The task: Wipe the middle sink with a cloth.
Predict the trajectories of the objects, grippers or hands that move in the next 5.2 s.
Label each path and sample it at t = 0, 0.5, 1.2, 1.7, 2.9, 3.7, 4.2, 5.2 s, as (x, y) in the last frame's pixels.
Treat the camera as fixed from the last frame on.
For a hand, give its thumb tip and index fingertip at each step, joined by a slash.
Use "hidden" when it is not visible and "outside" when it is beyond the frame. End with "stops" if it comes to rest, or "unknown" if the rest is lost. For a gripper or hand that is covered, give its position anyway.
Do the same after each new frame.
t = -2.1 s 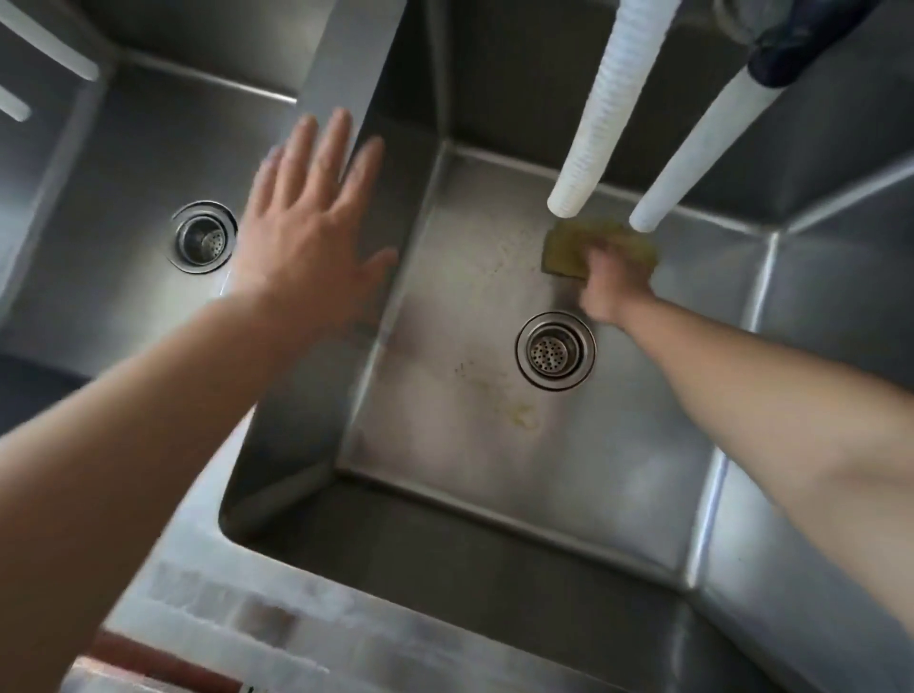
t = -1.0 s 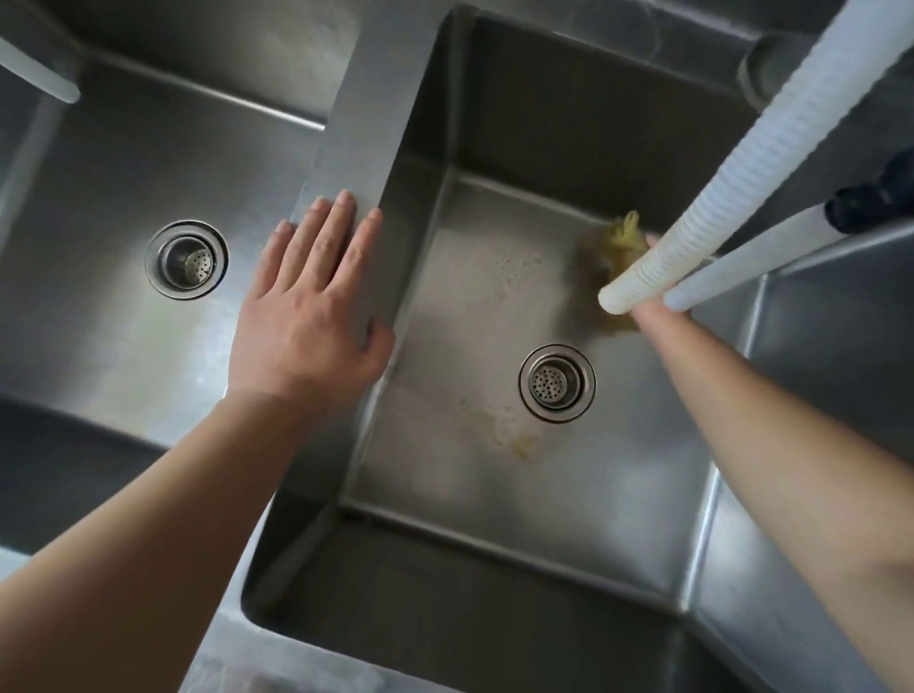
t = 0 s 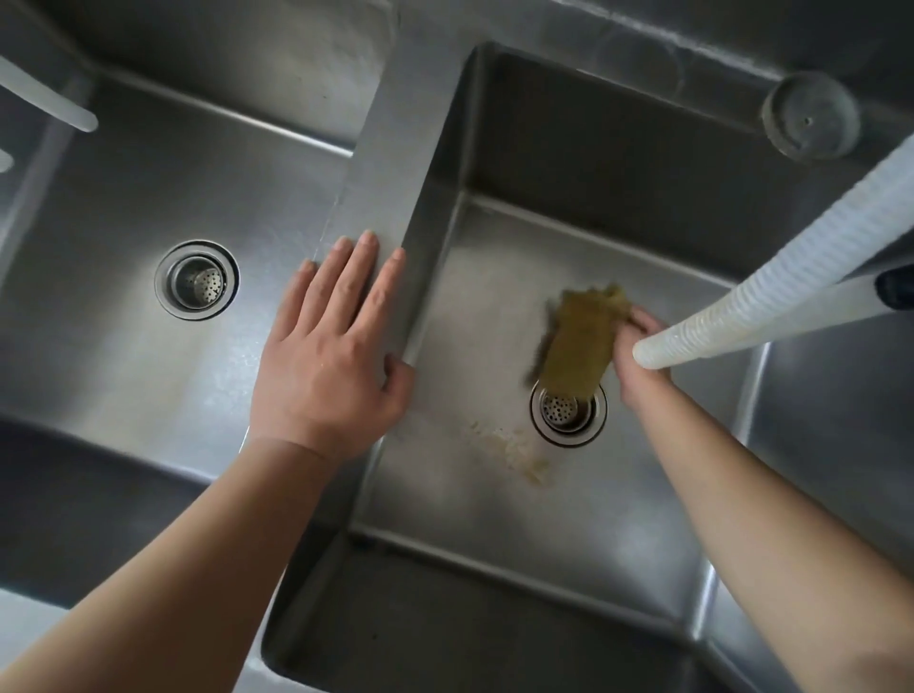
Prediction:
yellow cleaning cloth: (580, 340) (500, 222) (428, 415) (446, 466) (424, 429) (692, 533) (686, 533) (571, 417)
left hand: (388, 356)/(385, 248) (384, 354)/(387, 250) (385, 355)/(388, 249) (388, 390)/(409, 291) (417, 496)/(412, 483) (429, 529)/(436, 487) (426, 522)/(432, 490) (463, 514)/(453, 471)
right hand: (604, 329)/(611, 322) (454, 235)/(459, 204) (422, 446)/(415, 422) (472, 499)/(441, 468) (445, 478)/(421, 438) (693, 573)/(688, 548) (674, 552)/(691, 511) (600, 393)/(589, 393)

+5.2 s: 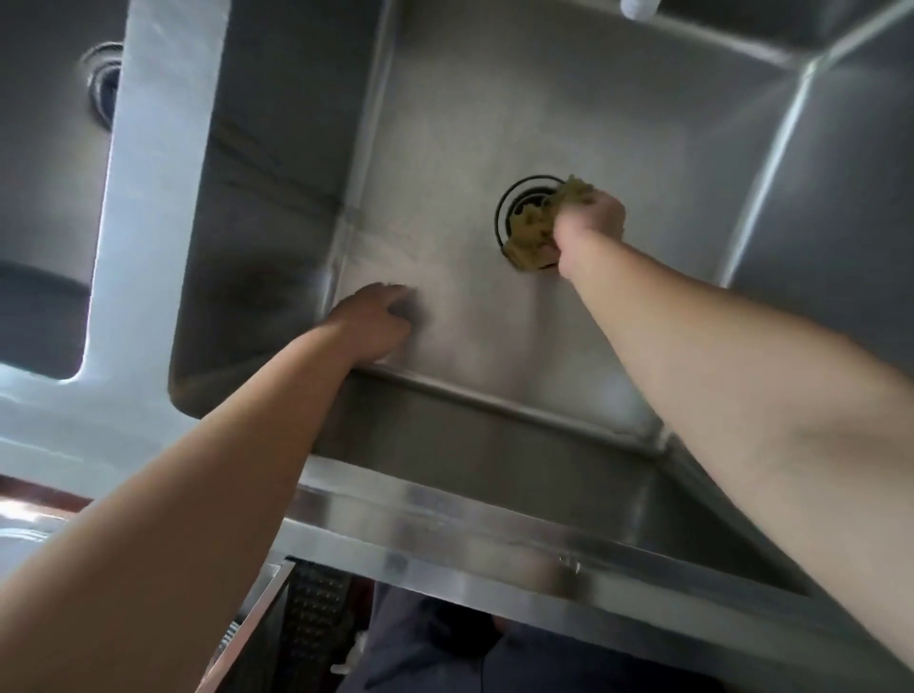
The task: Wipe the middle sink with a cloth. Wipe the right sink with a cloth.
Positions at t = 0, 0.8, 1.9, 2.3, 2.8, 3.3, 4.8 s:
yellow cleaning cloth: (540, 231) (332, 336) (503, 199) (361, 224) (502, 204) (659, 314) outside
left hand: (415, 325)/(410, 292) (242, 386)/(152, 323) (339, 395)/(282, 336) (326, 402)/(231, 315) (334, 403)/(261, 337) (333, 406)/(274, 350) outside
right hand: (571, 197)/(561, 202) (348, 360)/(335, 343) (542, 214)/(520, 187) (357, 290)/(332, 253) (502, 224)/(505, 194) (655, 302)/(670, 295) outside

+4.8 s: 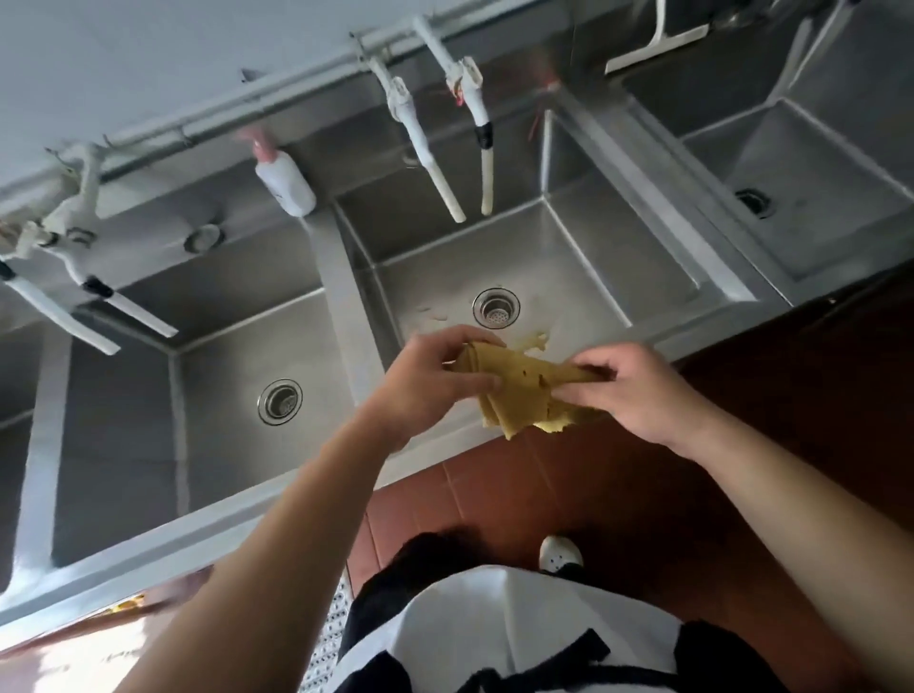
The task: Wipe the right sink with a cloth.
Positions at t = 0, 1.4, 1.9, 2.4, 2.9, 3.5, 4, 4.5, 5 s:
yellow cleaning cloth: (526, 389) (547, 232) (501, 233) (533, 207) (539, 228) (555, 216) (606, 297) (579, 330) (550, 364)
left hand: (496, 387)/(503, 350) (562, 247)/(537, 235) (502, 238)/(494, 235) (533, 214)/(537, 210) (527, 236)/(531, 228) (553, 226)/(555, 213) (596, 307)/(607, 298) unknown
right hand: (551, 395)/(544, 380) (570, 212)/(550, 219) (577, 168)/(573, 146) (574, 176)/(572, 155) (576, 178)/(573, 156) (576, 177)/(567, 146) (580, 175)/(571, 150) (596, 298)/(584, 289) (568, 322)/(582, 335)

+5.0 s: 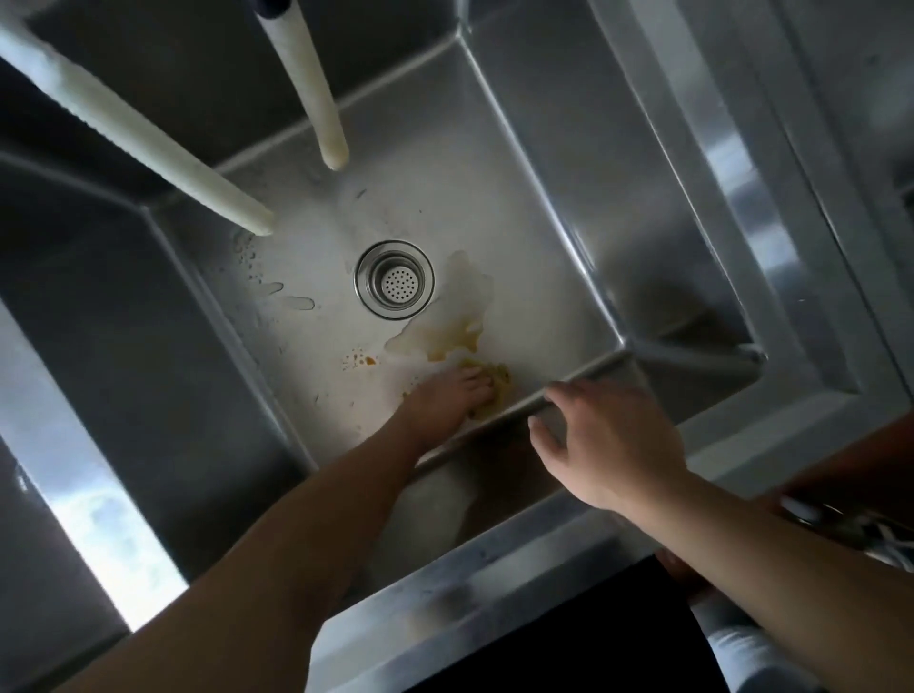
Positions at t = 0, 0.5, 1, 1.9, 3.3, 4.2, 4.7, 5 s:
yellow cleaning cloth: (488, 386) (387, 260) (510, 353) (396, 232) (403, 311) (455, 369) (400, 302) (395, 277)
left hand: (469, 408)/(489, 397) (373, 289)/(379, 257) (503, 391)/(510, 359) (401, 263)/(395, 223) (410, 336)/(385, 297) (444, 363)/(422, 324) (277, 418)/(255, 392) (356, 454)/(351, 431)
right hand: (529, 415)/(550, 414) (554, 418)/(564, 424) (553, 417)/(561, 423) (556, 419)/(562, 417) (537, 428)/(537, 372) (396, 327)/(385, 335) (352, 258)/(395, 277) (383, 250)/(390, 252)

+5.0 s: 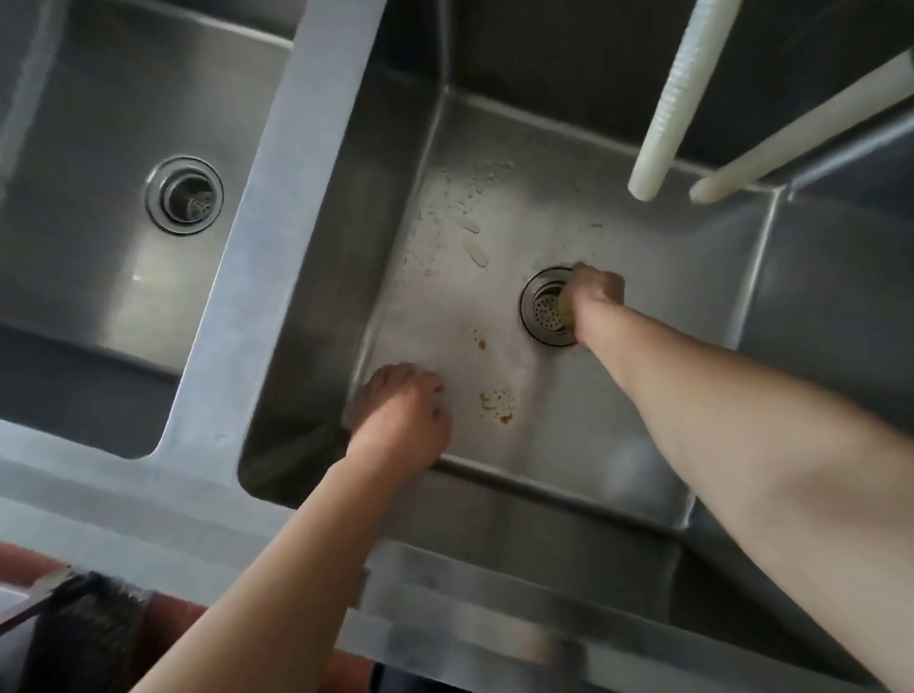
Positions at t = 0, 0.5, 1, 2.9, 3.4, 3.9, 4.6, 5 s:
yellow cleaning cloth: (566, 306) (576, 327) (614, 400) hidden (520, 127) (468, 288) (447, 118) (434, 318)
left hand: (442, 409)/(443, 386) (465, 406)/(461, 378) (592, 359)/(587, 356) (349, 187)/(340, 86) (336, 182)/(336, 86) (352, 194)/(340, 90) stops
right hand: (584, 280)/(578, 285) (578, 297)/(566, 304) (616, 344)/(581, 359) unknown

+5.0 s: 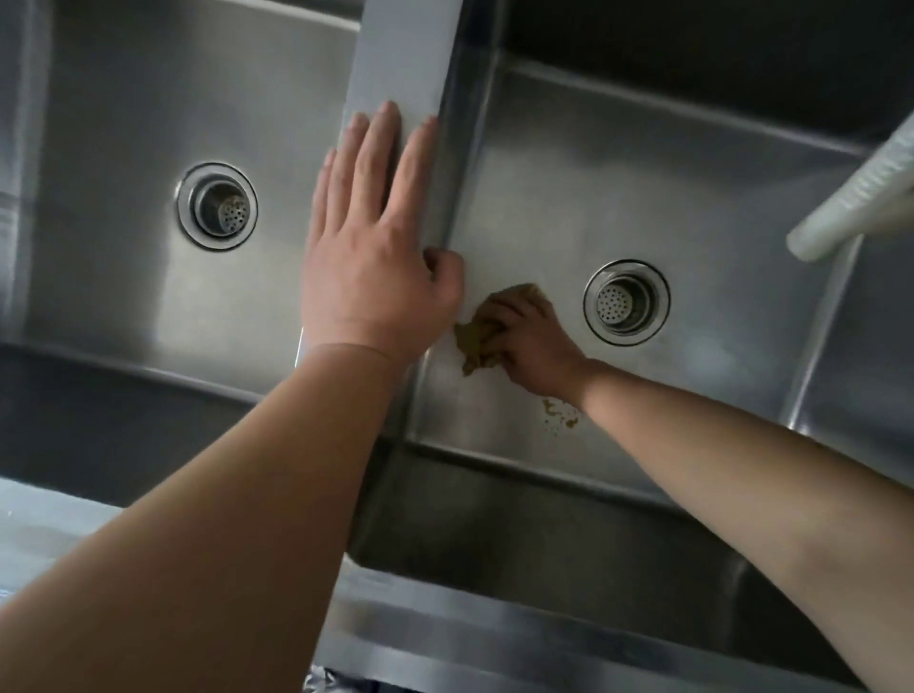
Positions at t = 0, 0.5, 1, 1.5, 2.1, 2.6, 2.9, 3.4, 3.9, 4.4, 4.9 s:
yellow cleaning cloth: (493, 326) (585, 305) (429, 398) (508, 398) (600, 381) (635, 371) (633, 482) (633, 453) (695, 387) (625, 336) (724, 309)
left hand: (429, 252)/(412, 119) (424, 245)/(407, 116) (431, 247)/(406, 123) (425, 249)/(410, 115) (423, 251)/(412, 117) (428, 248)/(416, 119) (503, 335)/(528, 277) (518, 415)/(517, 348) (516, 438)/(517, 368) stops
right hand: (505, 369)/(484, 361) (596, 330)/(582, 304) (446, 453)/(436, 447) (502, 426)/(506, 391) (560, 400)/(571, 392) (604, 408)/(628, 421) (631, 510)/(636, 497) (594, 479)/(622, 450) (695, 419)/(705, 408) (616, 360)/(655, 343) (704, 331)/(715, 311)

